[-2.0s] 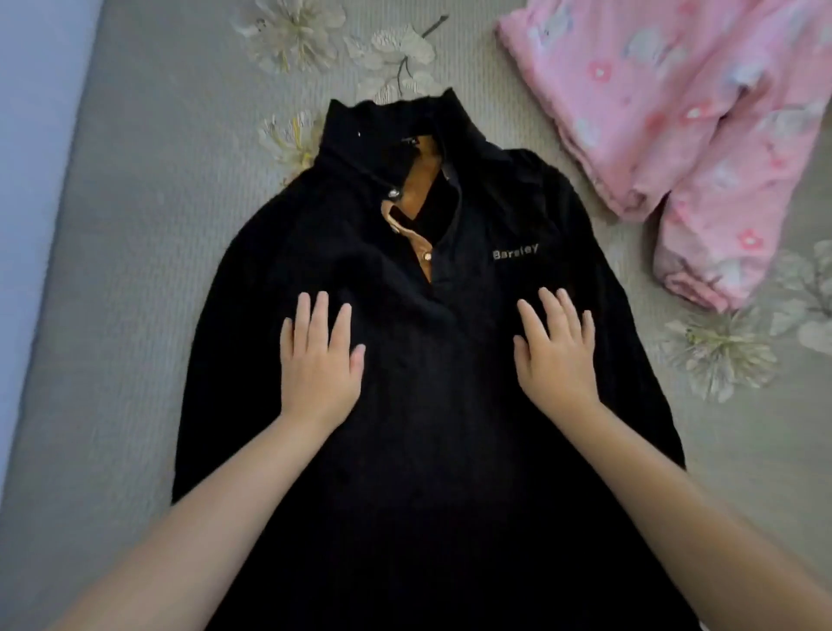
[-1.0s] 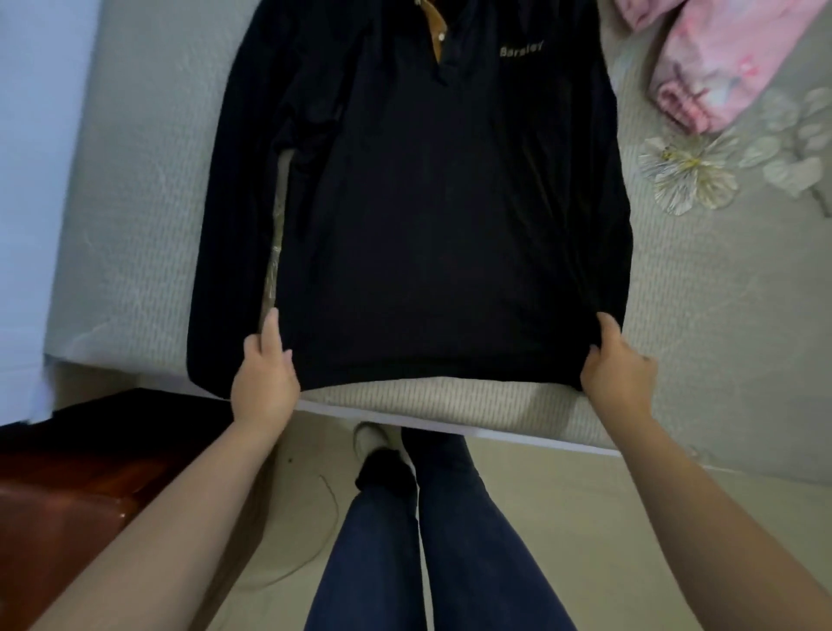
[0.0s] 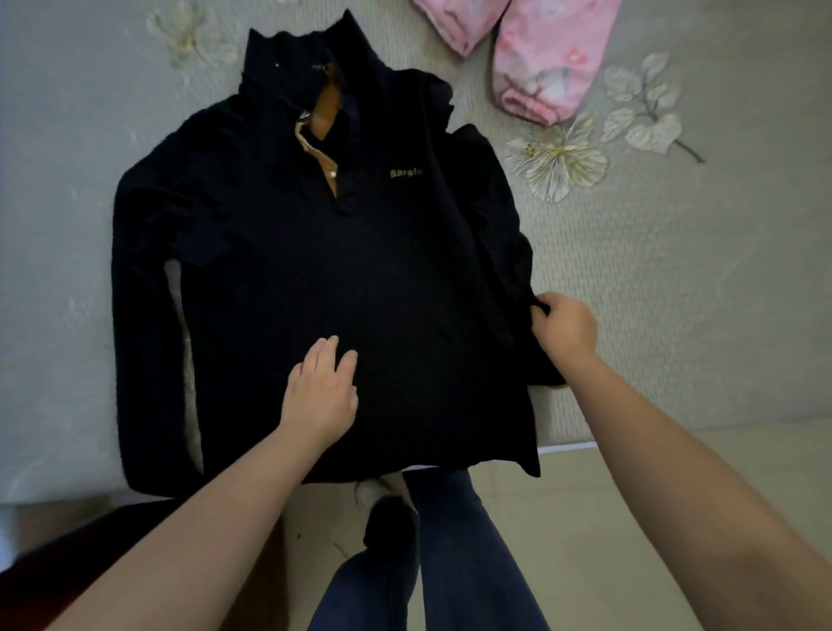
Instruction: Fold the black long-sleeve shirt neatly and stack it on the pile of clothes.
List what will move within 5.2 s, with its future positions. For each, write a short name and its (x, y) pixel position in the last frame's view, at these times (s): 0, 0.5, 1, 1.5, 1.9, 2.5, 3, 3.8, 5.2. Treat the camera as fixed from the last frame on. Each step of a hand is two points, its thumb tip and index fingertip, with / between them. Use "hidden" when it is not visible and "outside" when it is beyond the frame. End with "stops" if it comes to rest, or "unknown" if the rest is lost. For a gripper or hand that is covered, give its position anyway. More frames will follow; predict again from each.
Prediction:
black long-sleeve shirt: (358, 273) (383, 227) (392, 207) (344, 242) (295, 288) (327, 257) (340, 266) (410, 216) (350, 259)
left hand: (355, 379)/(353, 338) (544, 194)/(535, 154) (564, 195)/(533, 166) (241, 246)/(238, 227) (160, 268)/(147, 243) (182, 163)/(192, 168) (230, 210)/(223, 184) (486, 85)/(481, 99) (264, 172)/(260, 182)
right hand: (541, 303)/(540, 304) outside (743, 185)/(734, 186) (403, 110)/(401, 107) (280, 210)/(294, 213) (466, 181)/(466, 186) (481, 213)/(482, 205) (517, 215)/(502, 216) (445, 211)/(431, 191)

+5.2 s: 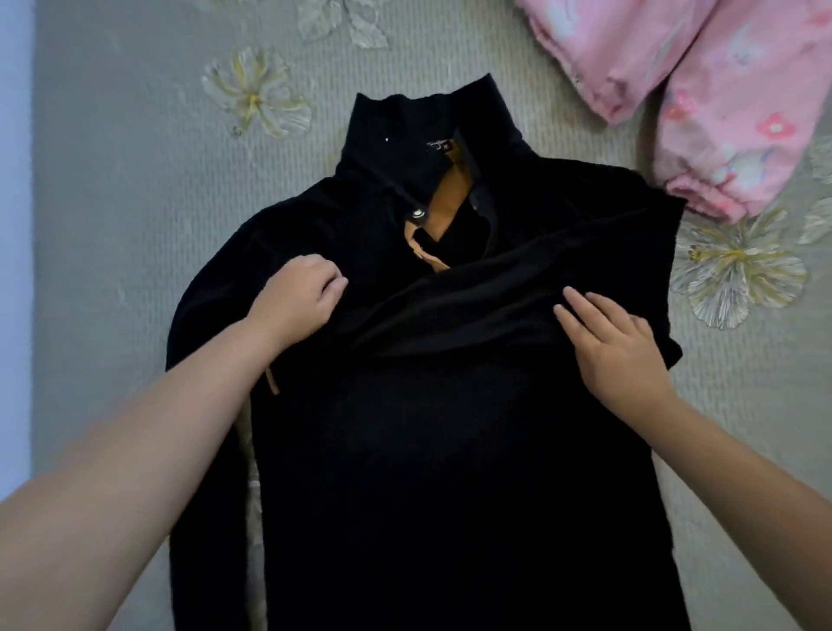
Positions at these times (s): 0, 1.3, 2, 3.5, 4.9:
black long-sleeve shirt: (449, 397) (414, 360) (323, 452) (465, 382) (453, 459)
left hand: (343, 277)/(335, 283) (237, 428)/(198, 398) (96, 607)/(119, 584) (327, 303)/(329, 286) outside/(446, 629)
right hand: (578, 340)/(555, 306) (370, 429)/(374, 384) (305, 490)/(294, 439) (691, 315)/(689, 316) outside

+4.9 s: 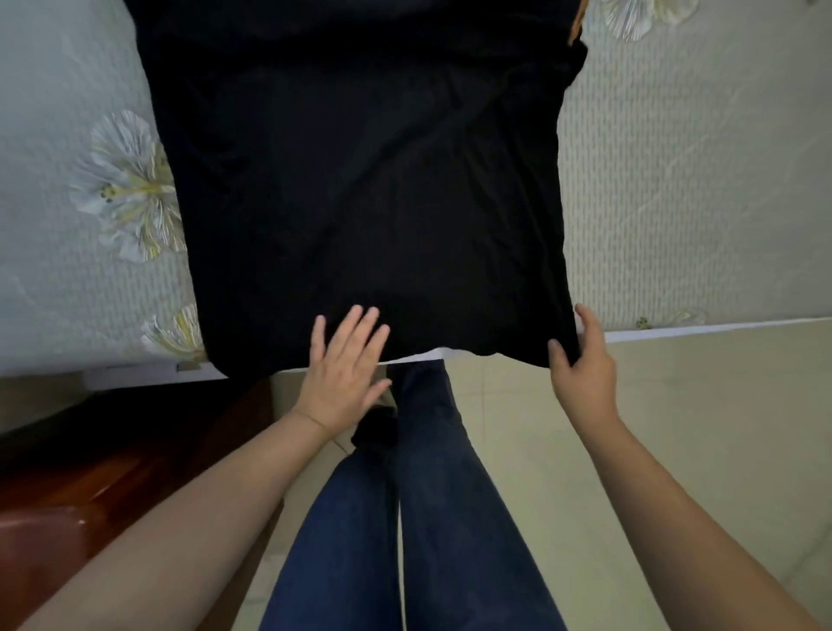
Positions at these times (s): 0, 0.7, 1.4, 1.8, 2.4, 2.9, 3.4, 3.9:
black long-sleeve shirt: (377, 156) (367, 171) (362, 245) (355, 172) (358, 43) (390, 53) (432, 91) (388, 7)
left hand: (384, 376)/(372, 319) (265, 375)/(281, 321) (180, 468)/(217, 423) outside/(27, 233) outside outside (551, 21)/(602, 20) outside
right hand: (557, 339)/(575, 302) (608, 376)/(596, 369) (597, 411)/(591, 406) (689, 147)/(675, 146) outside outside (534, 149)/(540, 161) (507, 96)/(510, 105)

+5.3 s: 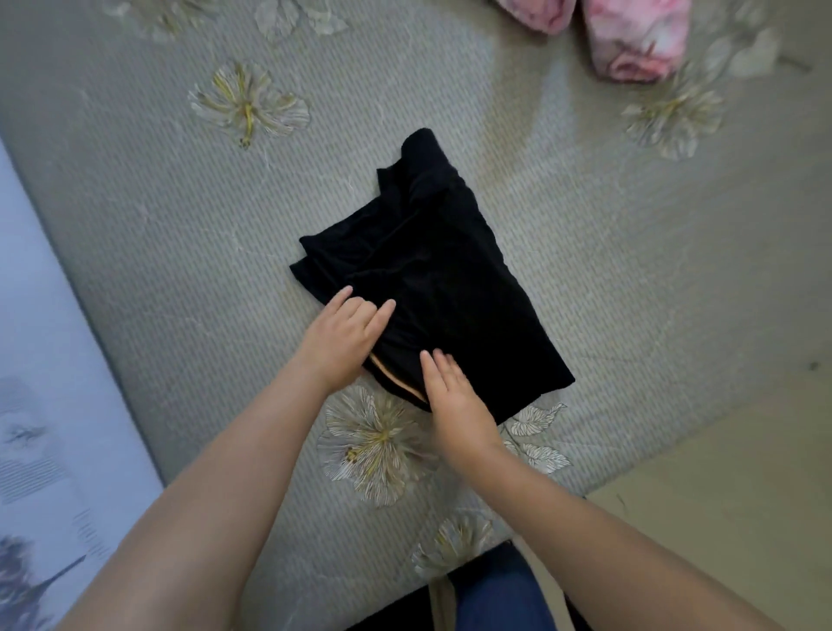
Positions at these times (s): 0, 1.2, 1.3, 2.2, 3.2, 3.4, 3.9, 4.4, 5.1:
black long-sleeve shirt: (442, 286) outside outside hidden outside outside outside outside outside

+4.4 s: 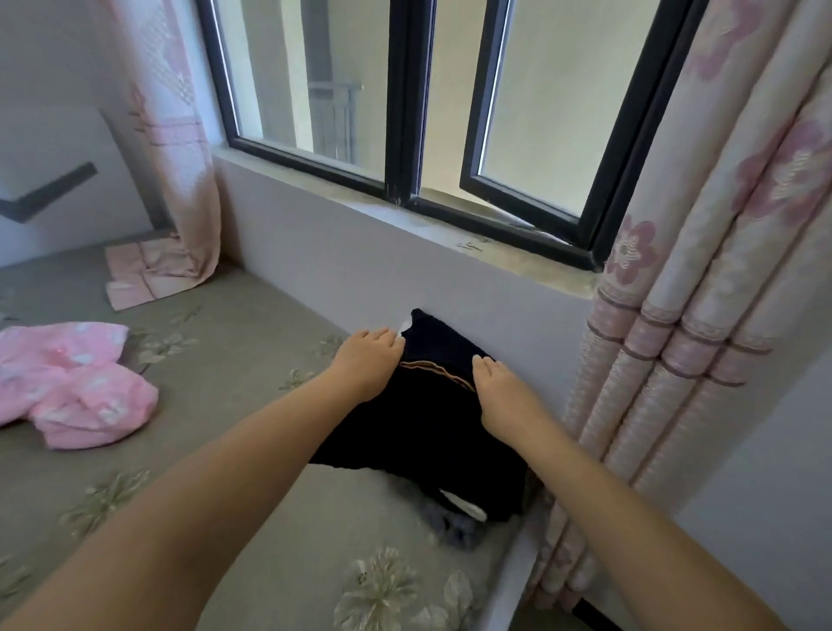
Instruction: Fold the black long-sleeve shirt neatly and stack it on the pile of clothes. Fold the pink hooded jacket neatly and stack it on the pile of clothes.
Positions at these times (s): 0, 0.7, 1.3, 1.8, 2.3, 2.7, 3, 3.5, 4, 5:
black long-sleeve shirt: (419, 432) (449, 347) (416, 373) hidden hidden hidden hidden hidden hidden hidden
left hand: (389, 352)/(405, 326) (405, 410)/(415, 379) (91, 582)/(91, 529) unknown
right hand: (491, 395)/(474, 345) (443, 433)/(445, 396) (210, 544)/(196, 512) unknown

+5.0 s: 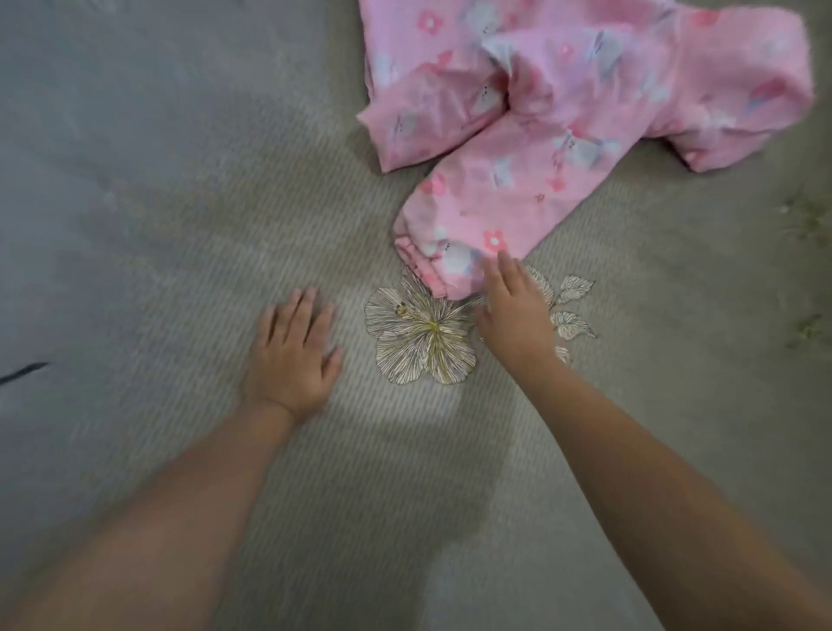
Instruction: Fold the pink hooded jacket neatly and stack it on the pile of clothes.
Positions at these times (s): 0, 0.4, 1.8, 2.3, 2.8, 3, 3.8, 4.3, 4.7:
pink hooded jacket: (546, 104) (539, 126) (323, 355) (268, 390) (218, 412) (227, 411) outside hidden (411, 414)
left hand: (337, 347)/(321, 307) (340, 342)/(323, 298) (151, 468)/(145, 452) (162, 339)/(116, 276) (40, 370)/(25, 343) (15, 405)/(13, 355) unknown
right hand: (483, 298)/(487, 248) (488, 349)/(480, 335) (492, 542)/(547, 461) (350, 364)/(389, 329) (324, 285)/(361, 239) (203, 284)/(250, 257) unknown

